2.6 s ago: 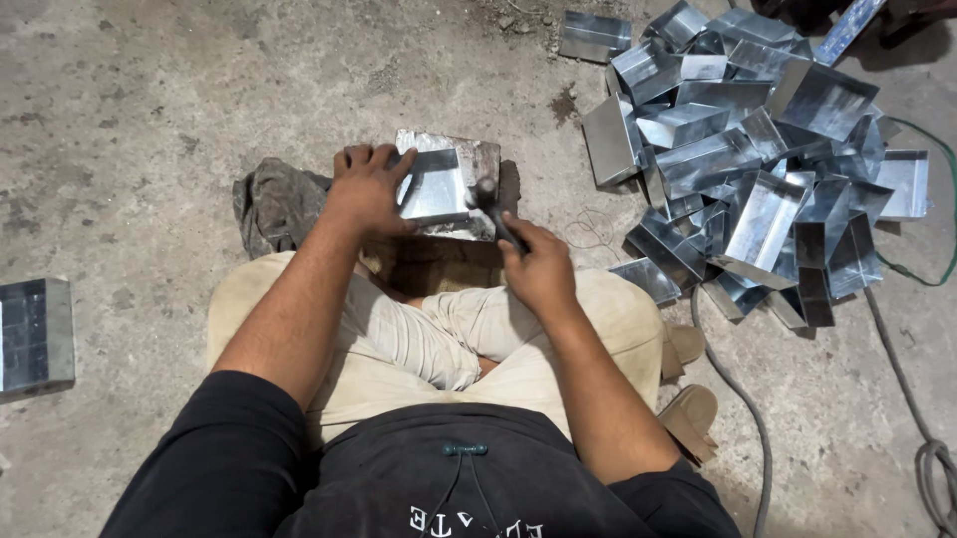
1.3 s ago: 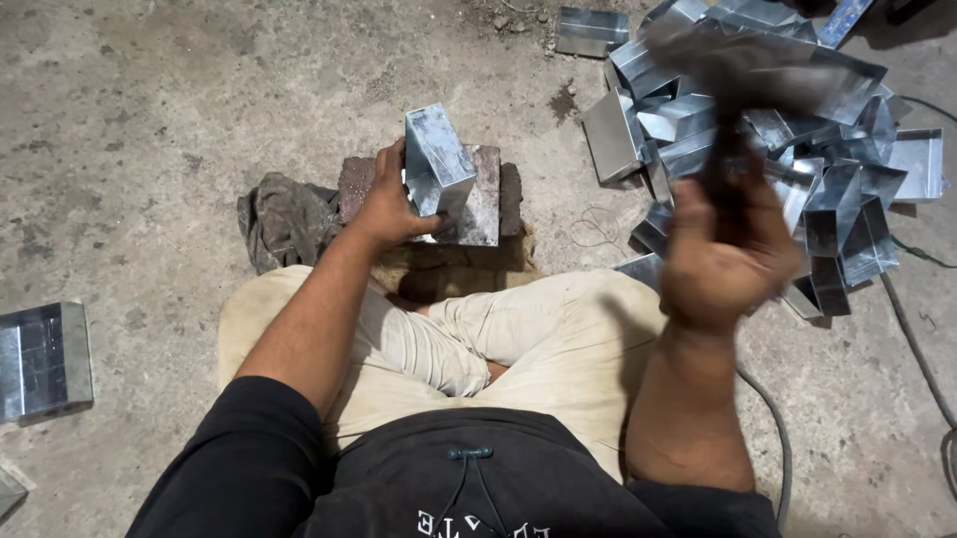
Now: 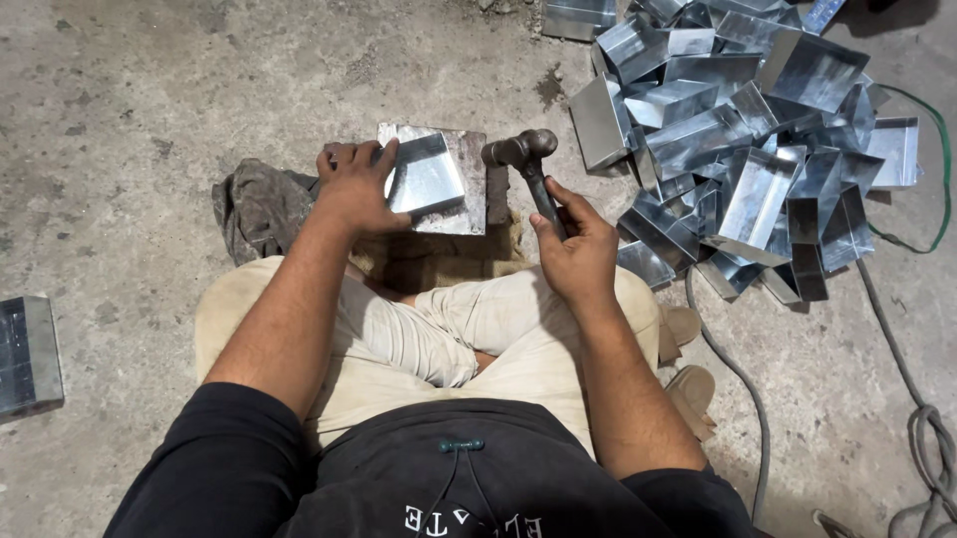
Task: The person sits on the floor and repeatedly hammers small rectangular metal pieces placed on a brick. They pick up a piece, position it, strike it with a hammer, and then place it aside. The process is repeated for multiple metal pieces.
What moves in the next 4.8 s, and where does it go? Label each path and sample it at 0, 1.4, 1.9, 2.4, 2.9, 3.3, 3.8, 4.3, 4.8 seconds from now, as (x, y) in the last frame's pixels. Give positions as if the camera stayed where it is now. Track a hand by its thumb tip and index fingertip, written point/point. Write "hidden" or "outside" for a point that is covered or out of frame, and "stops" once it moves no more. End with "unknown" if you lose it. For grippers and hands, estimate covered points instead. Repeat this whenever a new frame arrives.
ball-peen hammer: (535, 179) (467, 230) (498, 223) (480, 207) (491, 207) stops
rectangular sheet-metal tray: (407, 176) (394, 182) (395, 188) (417, 189) (767, 99) (856, 105) stops
rectangular sheet-metal tray: (27, 356) (27, 356) (27, 356) (27, 356) (27, 356) (27, 356) (27, 356) outside (22, 377)
left hand: (408, 224)/(391, 139) (358, 167)/(361, 135) (361, 168)/(362, 130) (388, 171)/(392, 148) (393, 157)/(397, 151) (390, 157)/(388, 144) (157, 254)/(148, 252) (67, 377)/outside (100, 404)/(58, 409)
right hand: (537, 218)/(548, 182) (480, 254)/(476, 225) (494, 229)/(504, 209) (460, 230)/(483, 196) (768, 166)/(703, 140) (506, 216)/(492, 218) (452, 208)/(446, 206) (311, 286)/(308, 274) (333, 278)/(332, 271)

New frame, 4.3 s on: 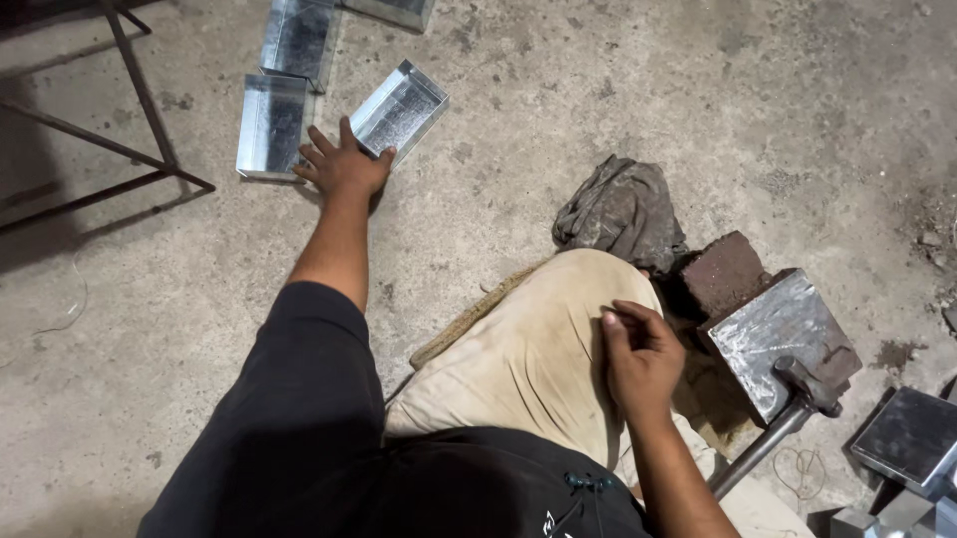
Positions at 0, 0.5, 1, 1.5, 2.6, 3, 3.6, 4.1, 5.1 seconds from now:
ball-peen hammer: (785, 418) (785, 418) (785, 418) (785, 418) (785, 418) (785, 418) (760, 430) (822, 447) (823, 450)
rectangular sheet-metal tray: (395, 114) (385, 131) (558, 230) (577, 217) stops
rectangular sheet-metal tray: (275, 127) (266, 131) (446, 225) (474, 229) stops
rectangular sheet-metal tray: (301, 36) (301, 36) (301, 36) (297, 47) (468, 119) (516, 192) (532, 202) stops
rectangular sheet-metal tray: (389, 9) (389, 9) hidden hidden (534, 107) (600, 232) (791, 329) (781, 340) (783, 336)
left hand: (392, 152)/(341, 119) (379, 184)/(357, 156) (536, 275)/(530, 252) (359, 81)/(322, 48) (516, 153)/(510, 145) (565, 224)/(565, 210) (763, 369)/(765, 349) (704, 349)/(795, 291) (709, 352)/(795, 292)
right hand: (610, 315)/(616, 304) (622, 322)/(625, 316) (562, 288)/(566, 277) (546, 270)/(551, 262) (556, 281)/(562, 269) (714, 384)/(718, 371) (739, 443)/(740, 423) (747, 474)/(802, 463) (759, 479)/(806, 466)

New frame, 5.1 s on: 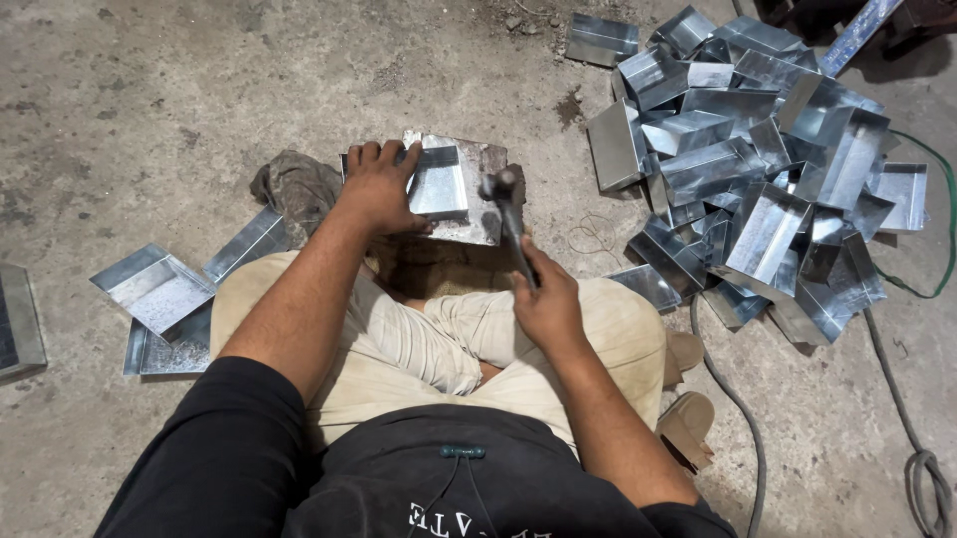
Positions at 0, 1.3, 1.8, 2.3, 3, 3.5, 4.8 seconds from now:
ball-peen hammer: (511, 218) (471, 116) (474, 131) (629, 122) (510, 167) (516, 209) (508, 195)
rectangular sheet-metal tray: (407, 184) (471, 178) (463, 177) (409, 165) (408, 170) (405, 191) (402, 203)
left hand: (424, 232)/(418, 141) (437, 187)/(425, 145) (425, 175)/(425, 142) (423, 163)/(433, 157) (419, 169)/(434, 157) (416, 155)/(426, 139) (428, 193)/(391, 163)
right hand: (516, 273)/(524, 236) (514, 191)/(511, 141) (506, 205)/(509, 160) (601, 189)/(627, 165) (520, 205)/(528, 176) (523, 241)/(528, 214) (524, 224)/(531, 200)

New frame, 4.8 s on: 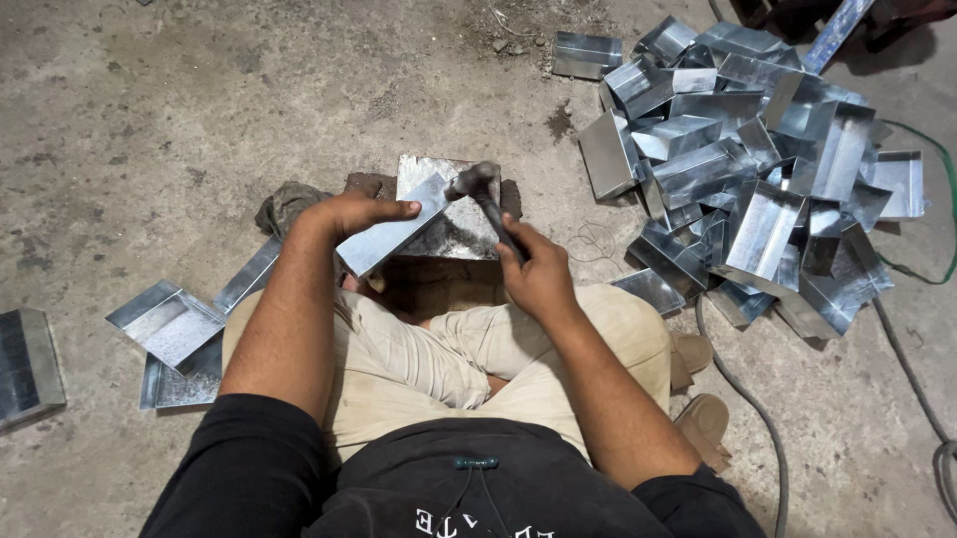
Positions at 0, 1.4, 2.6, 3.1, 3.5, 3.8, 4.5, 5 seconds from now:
ball-peen hammer: (492, 211) (509, 203) (500, 225) (517, 227) (528, 223) (539, 192) (559, 166) (461, 86)
rectangular sheet-metal tray: (393, 226) (437, 170) (404, 204) (395, 207) (394, 199) (396, 196) (409, 203) (453, 196)
left hand: (417, 214)/(381, 188) (456, 229)/(403, 134) (414, 245)/(415, 160) (407, 213)/(407, 163) (393, 188)/(405, 172) (402, 193)/(411, 181) (401, 197)/(413, 170) (415, 204)/(409, 163)
right hand: (509, 237)/(515, 213) (526, 250)/(532, 215) (511, 258)/(517, 228) (522, 259)/(529, 234) (530, 255)/(539, 229) (540, 238)/(555, 206) (551, 219)/(568, 188) (478, 157)/(477, 124)

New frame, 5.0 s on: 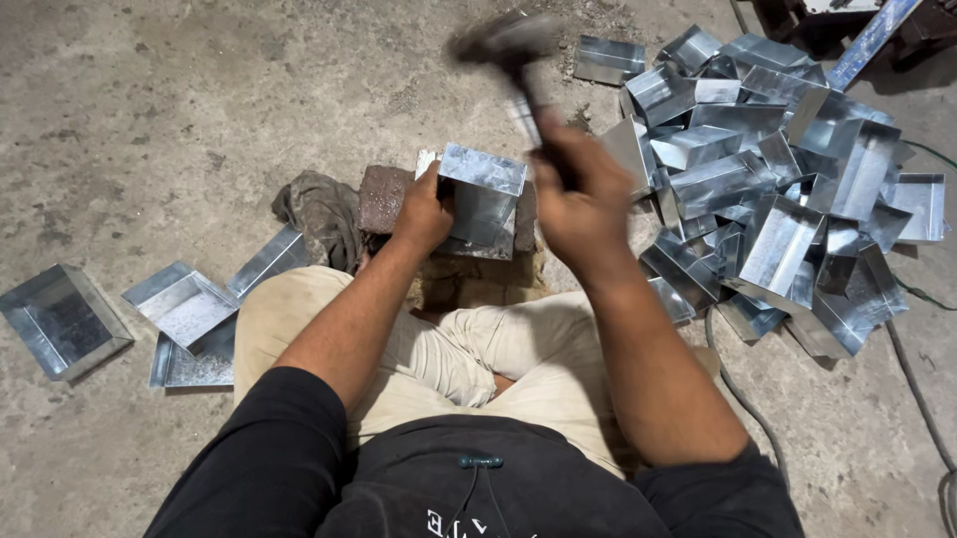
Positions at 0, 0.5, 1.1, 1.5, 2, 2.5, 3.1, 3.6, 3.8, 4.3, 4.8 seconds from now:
ball-peen hammer: (523, 87) (654, 116) (585, 185) (519, 228) (803, 199) (540, 198) (564, 199) (530, 226) (530, 237) (506, 176) (536, 216)
rectangular sheet-metal tray: (481, 194) (431, 186) (424, 201) (426, 199) (403, 228) (408, 227) (432, 195) (430, 194) (428, 194) (425, 200) (441, 221)
left hand: (443, 199)/(441, 158) (437, 180)/(452, 172) (444, 215)/(432, 158) (434, 248)/(446, 161) (421, 212)/(393, 189) (426, 214)/(398, 186) (433, 239)/(439, 161) (435, 238)/(438, 159) (464, 198)/(421, 148) (445, 217)/(420, 157) (435, 204)/(423, 184)
right hand: (530, 157)/(536, 125) (625, 171)/(660, 132) (581, 227)/(599, 196) (528, 257)/(529, 224) (714, 250)/(753, 245) (535, 237)/(547, 208) (563, 238)/(577, 206) (540, 261)/(541, 230) (542, 267)/(541, 235) (506, 211)/(511, 189) (534, 240)/(544, 217)

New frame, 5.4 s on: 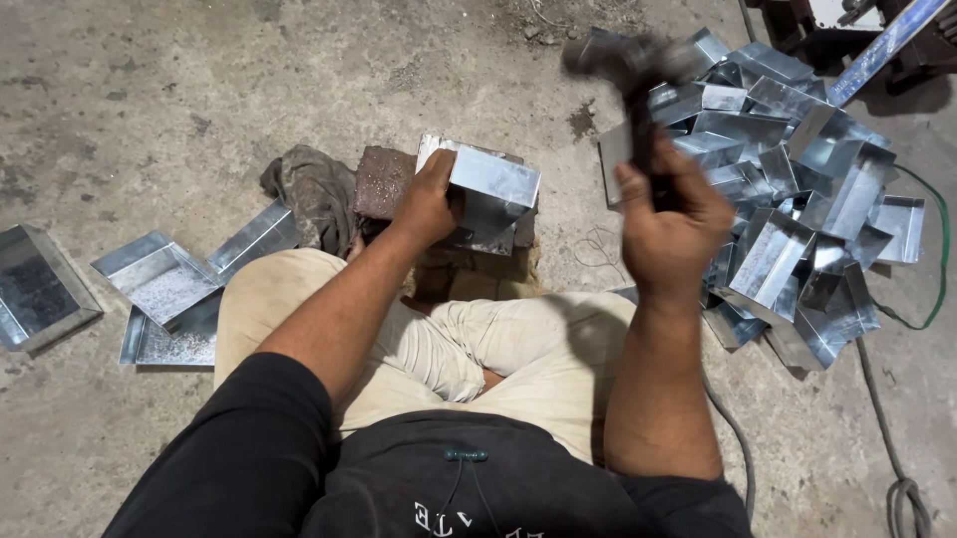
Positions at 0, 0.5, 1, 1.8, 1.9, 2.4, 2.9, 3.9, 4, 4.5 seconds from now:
ball-peen hammer: (640, 108) (547, 139) (575, 201) (546, 221) (567, 206) (538, 220) (538, 229) (538, 228) (540, 226) (525, 220)
rectangular sheet-metal tray: (492, 194) (495, 185) (430, 194) (437, 217) (431, 223) (413, 214) (425, 192) stops
left hand: (456, 190)/(457, 153) (453, 188)/(461, 149) (438, 178)/(459, 166) (453, 248)/(444, 164) (450, 224)/(420, 187) (438, 208)/(410, 166) (470, 197)/(426, 143) (457, 244)/(453, 158) (457, 244)/(454, 160) (450, 240)/(445, 160)
right hand: (625, 168)/(641, 147) (547, 185)/(564, 146) (563, 232)/(582, 206) (541, 245)/(553, 221) (560, 237)/(571, 217) (536, 242)/(544, 223) (532, 247)/(542, 227) (531, 246)/(542, 226) (533, 244)/(547, 220) (523, 244)/(535, 224)

